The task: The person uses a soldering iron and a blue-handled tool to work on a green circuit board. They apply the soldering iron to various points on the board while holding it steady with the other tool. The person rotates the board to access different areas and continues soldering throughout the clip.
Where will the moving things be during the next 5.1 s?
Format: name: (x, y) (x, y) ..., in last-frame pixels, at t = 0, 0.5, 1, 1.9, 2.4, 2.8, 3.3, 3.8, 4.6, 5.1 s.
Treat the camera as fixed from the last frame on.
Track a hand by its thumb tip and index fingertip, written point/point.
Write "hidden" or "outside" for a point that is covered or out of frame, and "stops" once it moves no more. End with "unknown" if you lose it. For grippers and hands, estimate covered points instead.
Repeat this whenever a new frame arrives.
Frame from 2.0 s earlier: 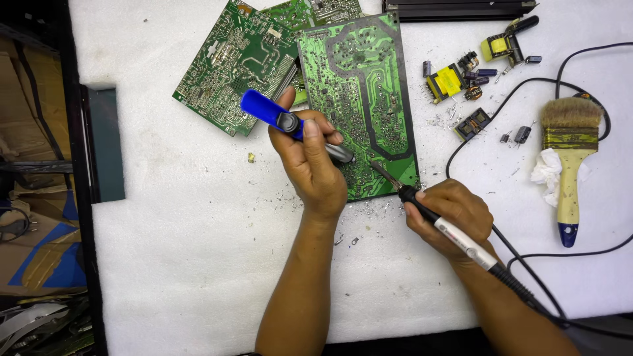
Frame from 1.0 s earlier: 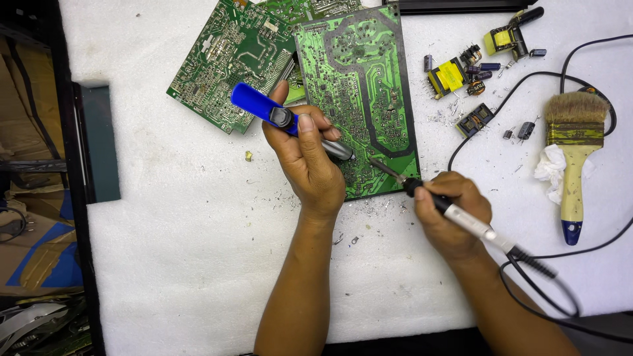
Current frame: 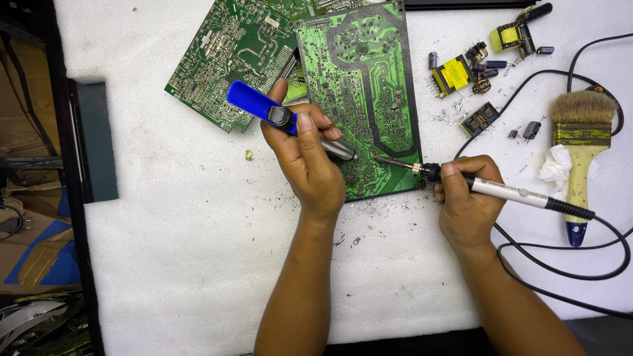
blue and silver desoldering pump: (293, 123) (292, 121) (291, 121) (305, 126) (295, 141) (242, 163) (281, 149) (288, 146) stops
white and black soldering iron: (483, 186) (481, 167) (481, 162) (482, 166) (495, 168) (498, 168) (491, 163) (489, 158) (441, 86) (393, 70)
left hand: (299, 117)/(281, 87) (299, 117)/(280, 86) (297, 117)/(278, 86) (315, 122)/(297, 92) (298, 140)/(305, 110) (187, 151)/(257, 162) (253, 137)/(275, 107) (264, 135)/(289, 109) (271, 137)/(298, 114) (275, 136)/(299, 114)
right hand: (448, 164)/(450, 170) (442, 151)/(446, 159) (442, 147)/(445, 158) (446, 149)/(445, 162) (463, 151)/(461, 156) (468, 154)/(463, 155) (457, 149)/(454, 153) (454, 145)/(448, 149) (395, 114)/(404, 115) (367, 115)/(374, 112)

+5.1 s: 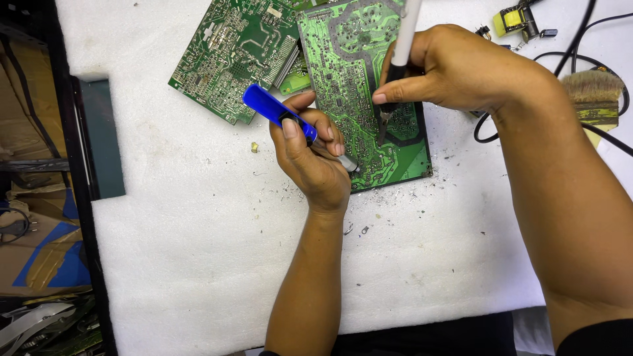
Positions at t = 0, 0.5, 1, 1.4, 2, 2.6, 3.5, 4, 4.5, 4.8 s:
blue and silver desoldering pump: (303, 130) (301, 133) (299, 130) (319, 127) (272, 152) (262, 142) (300, 126) stops
white and black soldering iron: (402, 53) (379, 54) (392, 52) (522, 59) (509, 114) (501, 118) (493, 127) (489, 121) stops
left hand: (286, 122)/(309, 100) (283, 124)/(304, 104) (296, 123)/(291, 99) (329, 121)/(319, 98) (199, 169)/(286, 152) (230, 133)/(235, 94) (302, 118)/(291, 92) (304, 115)/(293, 93) stops
right hand: (376, 100)/(382, 97) (367, 111)/(382, 103) (374, 107)/(392, 100) (469, 73)/(475, 75) (478, 103)/(471, 118) (473, 109)/(463, 119) (460, 119)/(453, 127) (450, 119)/(453, 128) stops

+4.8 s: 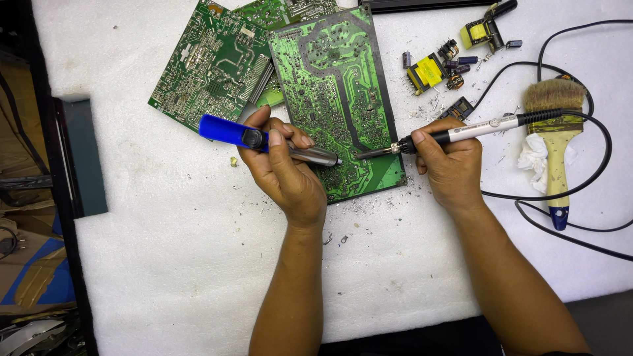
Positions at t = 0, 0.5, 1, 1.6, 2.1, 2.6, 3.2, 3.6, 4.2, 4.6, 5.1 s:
blue and silver desoldering pump: (270, 141) (267, 144) (279, 142) (258, 152) (237, 162) (229, 148) (261, 137) (258, 139) (274, 144) (262, 141) (269, 143)
white and black soldering iron: (456, 134) (456, 135) (465, 131) (469, 128) (465, 129) (466, 130) (461, 131) (461, 130) (459, 134) (457, 132) (456, 138)
left hand: (273, 134)/(262, 113) (271, 135)/(259, 113) (289, 135)/(273, 114) (233, 154)/(259, 125) (211, 149)/(192, 119) (230, 141)/(201, 116) (247, 134)/(250, 101) (231, 133)/(251, 106) (263, 136)/(270, 112) (251, 137)/(258, 113) (266, 136)/(270, 115)
right hand: (417, 132)/(421, 137) (416, 131)/(421, 139) (436, 122)/(427, 134) (443, 118)/(431, 130) (438, 121)/(431, 131) (437, 120)/(430, 130) (432, 122)/(425, 132) (432, 122)/(424, 134) (428, 124)/(424, 135) (424, 127)/(422, 137) (418, 133)/(422, 140)

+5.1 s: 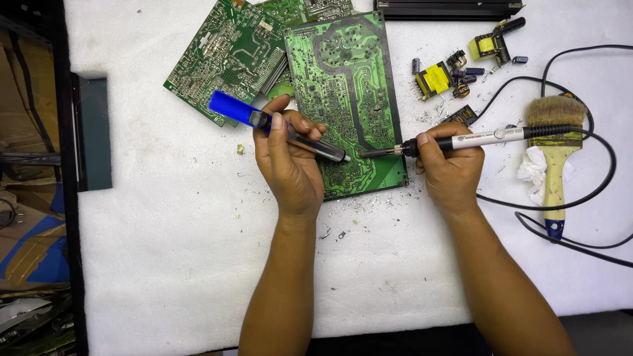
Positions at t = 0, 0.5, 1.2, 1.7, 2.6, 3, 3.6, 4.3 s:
blue and silver desoldering pump: (279, 128) (266, 129) (272, 128) (305, 131) (233, 149) (267, 137) (274, 135) (275, 132)
white and black soldering iron: (459, 141) (447, 134) (423, 200) (493, 161) (451, 215) (441, 215) (438, 213) (438, 180)
left hand: (277, 119)/(283, 101) (266, 120)/(271, 102) (270, 123)/(278, 101) (317, 127)/(316, 108) (201, 141)/(213, 115) (244, 135)/(264, 112) (260, 133)/(280, 110) (265, 130)/(281, 106)
right hand: (422, 135)/(426, 142) (401, 131)/(406, 136) (372, 188)/(376, 174) (463, 143)/(457, 147) (411, 188)/(415, 185) (405, 189)/(406, 185) (399, 186)/(402, 183) (393, 156)/(397, 162)

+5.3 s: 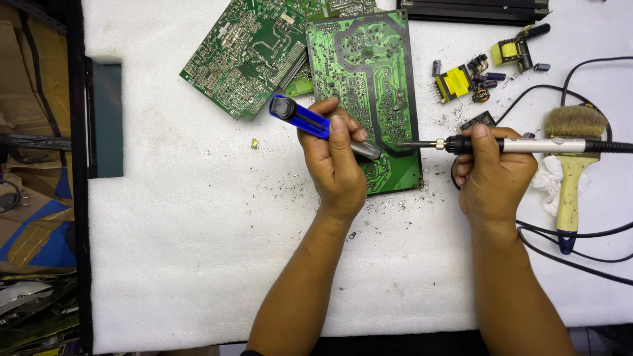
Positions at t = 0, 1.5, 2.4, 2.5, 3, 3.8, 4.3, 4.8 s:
blue and silver desoldering pump: (325, 129) (302, 133) (309, 138) (312, 138) (320, 140) (274, 153) (286, 148) (320, 145)
white and black soldering iron: (506, 145) (482, 155) (478, 149) (479, 145) (486, 146) (499, 143) (501, 149) (492, 150)
left hand: (336, 124)/(334, 106) (296, 124)/(292, 101) (306, 129)/(300, 105) (306, 131)/(299, 106) (314, 131)/(310, 107) (209, 141)/(275, 141) (249, 137)/(260, 104) (298, 140)/(303, 111)
right hand: (480, 126)/(477, 140) (455, 137)/(447, 144) (445, 137)/(442, 145) (445, 137)/(442, 146) (461, 128)/(449, 142) (479, 123)/(459, 134) (473, 133)/(465, 144) (464, 135)/(459, 149)

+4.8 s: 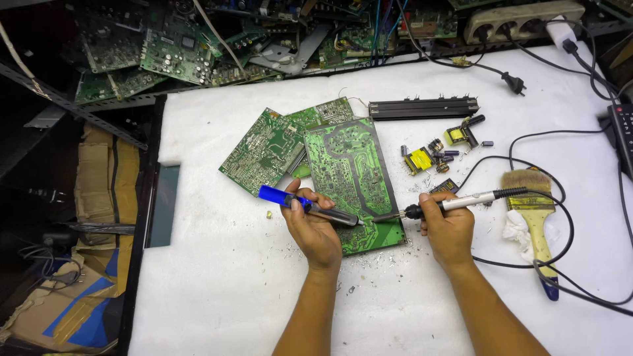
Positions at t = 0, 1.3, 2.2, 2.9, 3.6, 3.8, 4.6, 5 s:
blue and silver desoldering pump: (310, 207) (324, 202) (280, 212) (311, 204) (311, 206) (310, 206) (285, 209) (242, 217)
white and black soldering iron: (447, 205) (473, 196) (448, 205) (444, 200) (441, 197) (440, 198) (448, 223) (386, 239)
left hand: (293, 203)/(297, 184) (328, 199)/(322, 181) (259, 198)/(260, 182) (297, 197)/(300, 181) (299, 199)/(300, 182) (299, 199)/(300, 183) (280, 205)/(275, 184) (221, 206)/(236, 191)
right hand: (424, 196)/(423, 206) (450, 183)/(445, 188) (423, 197)/(422, 206) (417, 197)/(419, 203) (414, 200)/(416, 200) (413, 201)/(414, 200) (412, 211)/(416, 201) (368, 248)/(362, 219)

